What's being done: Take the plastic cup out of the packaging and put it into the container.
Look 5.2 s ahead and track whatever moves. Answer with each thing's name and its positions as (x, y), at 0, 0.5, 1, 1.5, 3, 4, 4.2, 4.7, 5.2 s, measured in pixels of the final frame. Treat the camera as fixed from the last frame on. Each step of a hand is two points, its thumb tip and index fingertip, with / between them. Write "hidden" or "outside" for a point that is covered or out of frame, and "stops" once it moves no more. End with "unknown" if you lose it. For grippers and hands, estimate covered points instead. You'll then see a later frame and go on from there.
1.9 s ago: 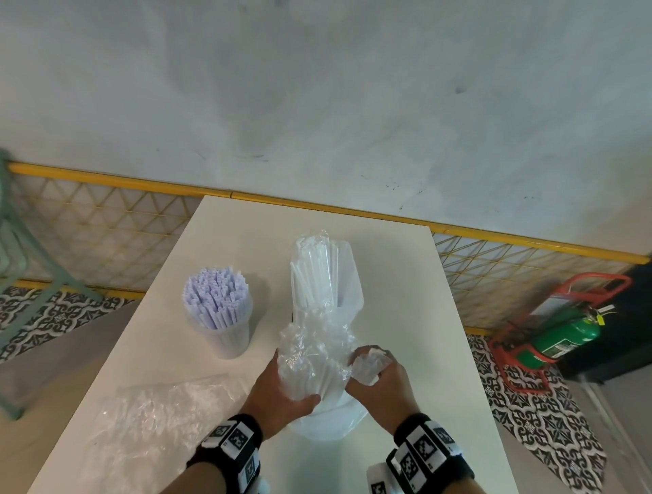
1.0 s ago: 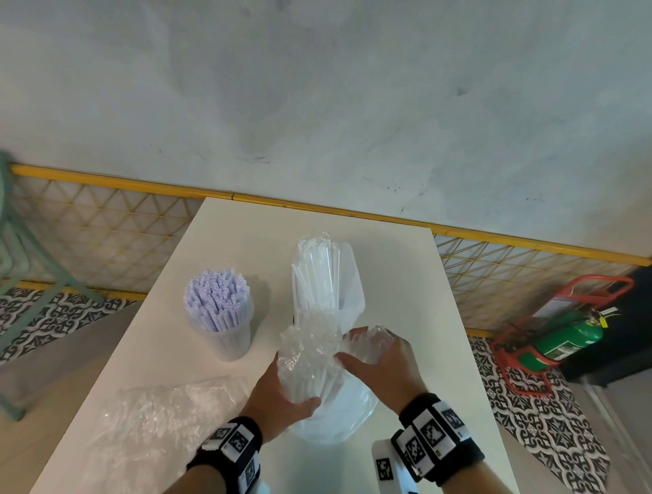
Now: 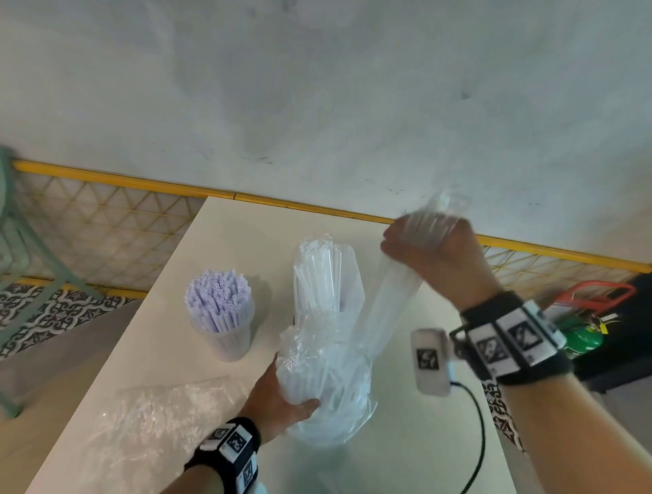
large bundle of clear wrapped straws: (318, 365) (318, 363) (319, 362) (320, 359) (315, 359) (305, 369) stops
handful of clear wrapped straws: (401, 273) (346, 245) hidden hidden hidden hidden hidden hidden hidden
handful of clear wrapped straws: hidden hidden hidden hidden hidden (362, 372) (362, 370) (376, 352) (399, 291)
left hand: (321, 406)/(302, 364) (320, 405)/(302, 359) (320, 402)/(296, 354) (323, 399)/(292, 352) (318, 401)/(296, 364) (316, 410)/(295, 369) (315, 410)/(296, 369) (316, 413)/(298, 373) (317, 411)/(299, 375)
right hand: (383, 246)/(388, 239) (334, 211)/(338, 206) (312, 295)/(301, 225) (304, 252)/(298, 221) (332, 381)/(372, 313) (340, 382)/(343, 362) (341, 376)/(343, 368) (355, 349)/(355, 344) (380, 259)/(391, 262)

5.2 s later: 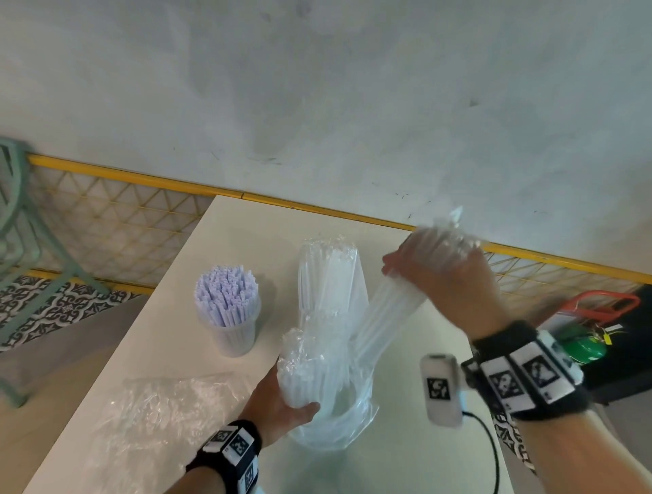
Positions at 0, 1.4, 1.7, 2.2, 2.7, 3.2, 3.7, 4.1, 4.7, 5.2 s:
handful of clear wrapped straws: hidden hidden hidden hidden hidden (345, 362) (353, 364) (360, 359) (406, 222) hidden
left hand: (320, 407)/(303, 372) (321, 403)/(291, 358) (321, 403)/(293, 354) (321, 405)/(300, 361) (319, 405)/(305, 368) (318, 404)/(302, 370) (319, 404)/(301, 373) (319, 404)/(302, 368) (319, 404)/(303, 371) (319, 404)/(301, 363)
right hand: (387, 258)/(398, 262) (311, 279)/(301, 235) (311, 274)/(300, 238) (354, 295)/(344, 300) (314, 386)/(337, 333) (329, 374)/(335, 353) (334, 376)/(335, 366) (343, 362)/(344, 360) (403, 192)/(404, 191) (341, 247)/(365, 202)

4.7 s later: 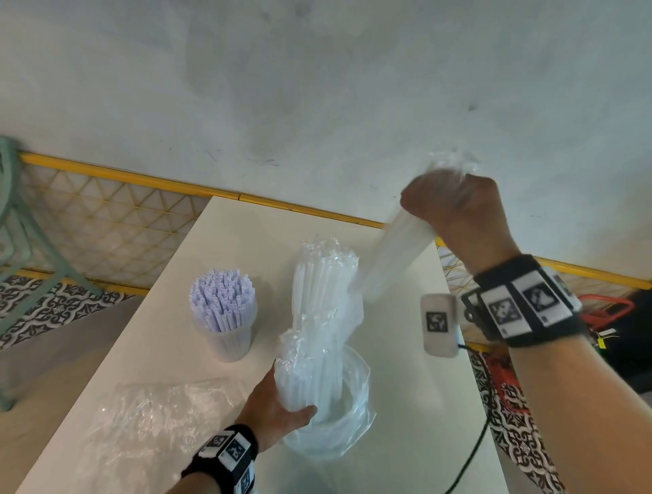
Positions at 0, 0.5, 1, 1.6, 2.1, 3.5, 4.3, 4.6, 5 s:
large bundle of clear wrapped straws: (307, 369) (308, 369) (307, 369) (307, 369) (306, 369) (303, 380) stops
handful of clear wrapped straws: hidden hidden hidden hidden hidden (356, 364) (362, 247) hidden hidden
left hand: (316, 412)/(300, 377) (316, 412)/(298, 369) (316, 410)/(297, 367) (316, 410)/(298, 367) (315, 411)/(298, 370) (316, 427)/(300, 401) (316, 424)/(295, 411) (316, 424)/(295, 404) (316, 422)/(295, 402)
right hand: (405, 199)/(406, 197) (339, 252)/(364, 206) (340, 255)/(333, 239) (352, 262)/(348, 253) (373, 281)/(355, 268) (342, 374)/(345, 367) (354, 226)/(357, 219) (332, 257)/(355, 207) (318, 291)/(319, 253)

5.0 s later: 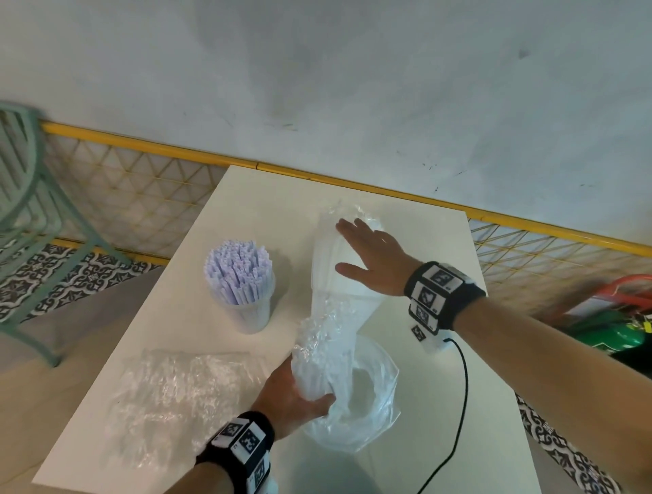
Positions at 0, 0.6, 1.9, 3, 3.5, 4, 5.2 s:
handful of clear wrapped straws: hidden hidden (369, 356) (410, 218) hidden hidden hidden
left hand: (335, 399)/(314, 377) (336, 397)/(318, 368) (334, 387)/(316, 359) (334, 386)/(316, 364) (335, 385)/(319, 358) (337, 384)/(313, 356) (336, 385)/(322, 358)
right hand: (339, 265)/(340, 224) (377, 268)/(353, 236) (349, 360)/(353, 345) (391, 198)/(404, 189) (324, 242)/(343, 163) (334, 243)/(328, 209) (355, 252)/(352, 241)

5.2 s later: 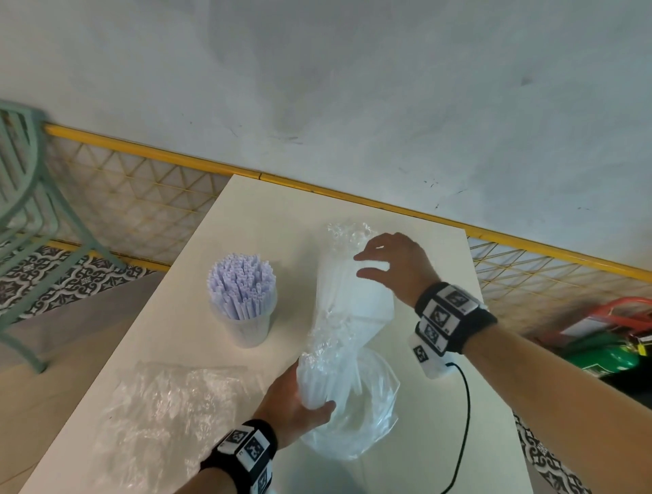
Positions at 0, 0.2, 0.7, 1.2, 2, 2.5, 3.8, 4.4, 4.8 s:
handful of clear wrapped straws: hidden hidden hidden hidden (385, 353) (421, 265) hidden hidden hidden
left hand: (336, 405)/(322, 376) (335, 406)/(322, 377) (336, 413)/(322, 381) (340, 421)/(325, 373) (337, 413)/(320, 385) (336, 410)/(313, 395) (339, 409)/(321, 390) (337, 407)/(310, 398) (339, 408)/(321, 380)
right hand: (359, 269)/(356, 258) (356, 279)/(346, 272) (374, 378)/(361, 337) (351, 391)/(352, 357) (362, 364)/(368, 355) (407, 251)/(409, 241) (343, 287)/(345, 244) (401, 394)/(401, 380) (350, 385)/(356, 362)

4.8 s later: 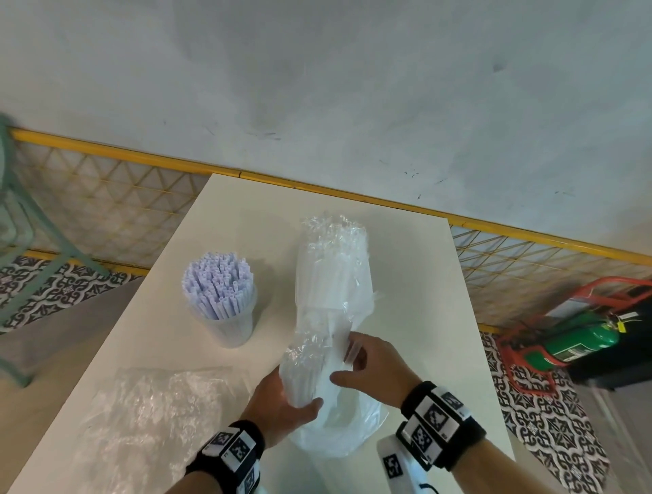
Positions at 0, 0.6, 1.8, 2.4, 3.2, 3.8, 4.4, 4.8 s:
handful of clear wrapped straws: hidden (341, 348) (367, 329) (356, 216) (345, 264) hidden hidden hidden
right hand: (332, 378)/(337, 355) (323, 375)/(328, 354) (347, 341)/(355, 340) (341, 203)/(348, 199) (327, 299)/(327, 252) (326, 257)/(326, 227) (315, 288)/(311, 248) (361, 310)/(356, 301)

